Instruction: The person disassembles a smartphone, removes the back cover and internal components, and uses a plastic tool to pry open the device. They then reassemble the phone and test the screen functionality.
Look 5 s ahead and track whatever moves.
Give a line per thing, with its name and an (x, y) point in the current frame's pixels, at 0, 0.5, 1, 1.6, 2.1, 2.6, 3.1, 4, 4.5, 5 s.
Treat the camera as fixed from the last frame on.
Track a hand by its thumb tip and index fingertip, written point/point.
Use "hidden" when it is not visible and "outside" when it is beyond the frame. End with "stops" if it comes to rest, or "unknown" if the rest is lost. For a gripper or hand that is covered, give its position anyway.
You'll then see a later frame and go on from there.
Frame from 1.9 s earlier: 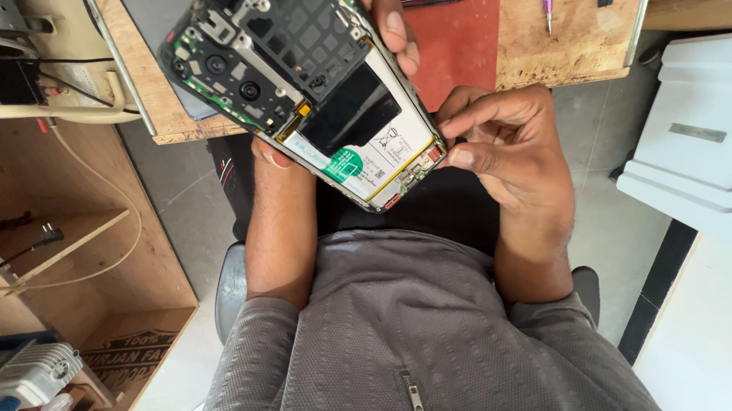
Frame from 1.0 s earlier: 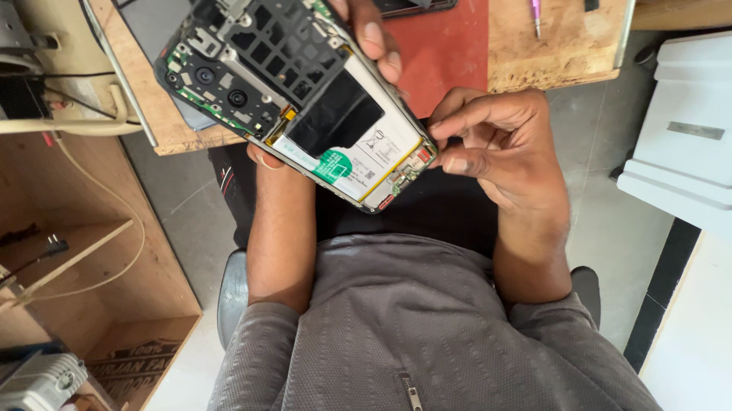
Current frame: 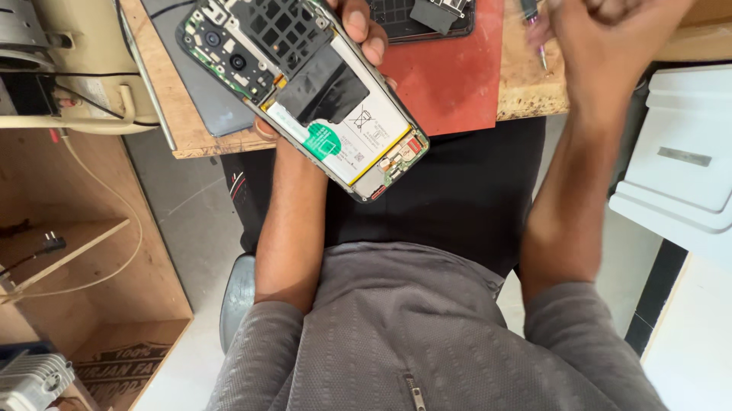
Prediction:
smartphone chassis with battery: (302, 89) (307, 102) (313, 106) (323, 103) (312, 87) (334, 72) (351, 71) (571, 20) (539, 10) (545, 2)
gray display panel with orange flex cable: hidden hidden hidden hidden hidden hidden (291, 89) (327, 54) (311, 66) (150, 75)
silver tweezers: hidden (533, 151) (532, 147) (532, 152) (526, 91) (518, 23) stops
left hand: (267, 138)/(329, 9) (271, 143)/(342, 14) (276, 147)/(353, 14) (284, 143)/(366, 16) (287, 134)/(347, 25) (319, 123)/(342, 24) (338, 130)/(344, 9) (251, 19)/outside (301, 33)/outside (158, 53)/(145, 43)
right hand: outside/(572, 3) (477, 152)/(484, 138) (478, 158)/(484, 143) (474, 168)/(479, 151) (530, 41)/(528, 36) (478, 64)/(510, 24) (387, 165)/(462, 26) (601, 77)/(530, 28) (572, 73)/(499, 34) (574, 73)/(505, 35)

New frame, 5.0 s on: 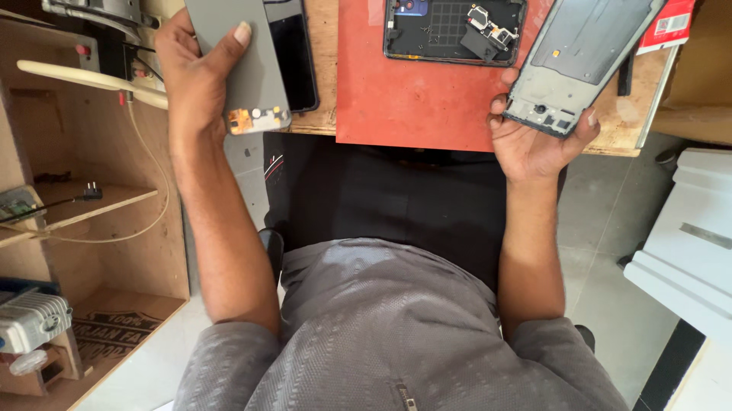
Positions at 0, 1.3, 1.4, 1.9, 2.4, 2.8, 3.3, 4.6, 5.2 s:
smartphone chassis with battery: (581, 48) (567, 55) (566, 55) (543, 49) (417, 54) (390, 61) (397, 104) (404, 99) (404, 99)
gray display panel with orange flex cable: (238, 48) (275, 30) (275, 29) (270, 22) (264, 73) stops
silver tweezers: (557, 46) (557, 46) (557, 46) (557, 46) (557, 46) (557, 46) (581, 39) (381, 81) (381, 81)
left hand: (248, 33)/(240, 23) (309, 46)/(240, 21) (308, 45)/(238, 20) (292, 27)/outside (344, 3)/(450, 5) (322, 23)/outside (386, 87)/(415, 37) (411, 89)/(404, 61) (412, 87)/(402, 60)
right hand: (599, 113)/(541, 72) (586, 116)/(529, 70) (587, 116)/(527, 72) (590, 102)/(522, 79) (507, 95)/(428, 106) (546, 86)/(562, 86) (602, 76)/(606, 80) (400, 49)/(407, 42) (394, 39)/(397, 35)

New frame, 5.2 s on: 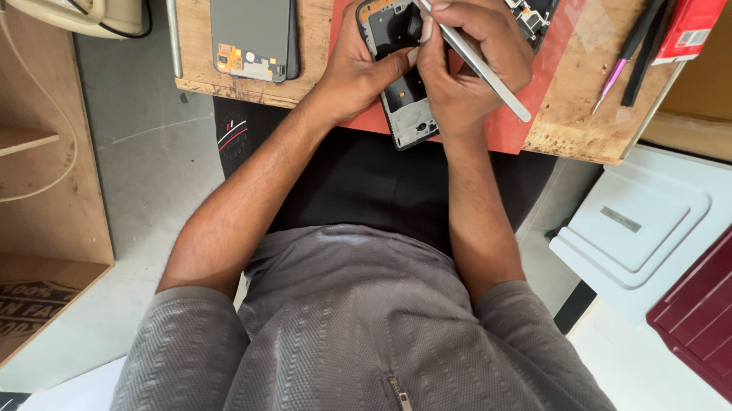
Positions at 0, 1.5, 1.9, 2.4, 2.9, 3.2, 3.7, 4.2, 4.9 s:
left hand: (414, 54)/(408, 16) (411, 54)/(413, 8) (415, 52)/(418, 12) (412, 52)/(419, 15) (413, 53)/(421, 6) stops

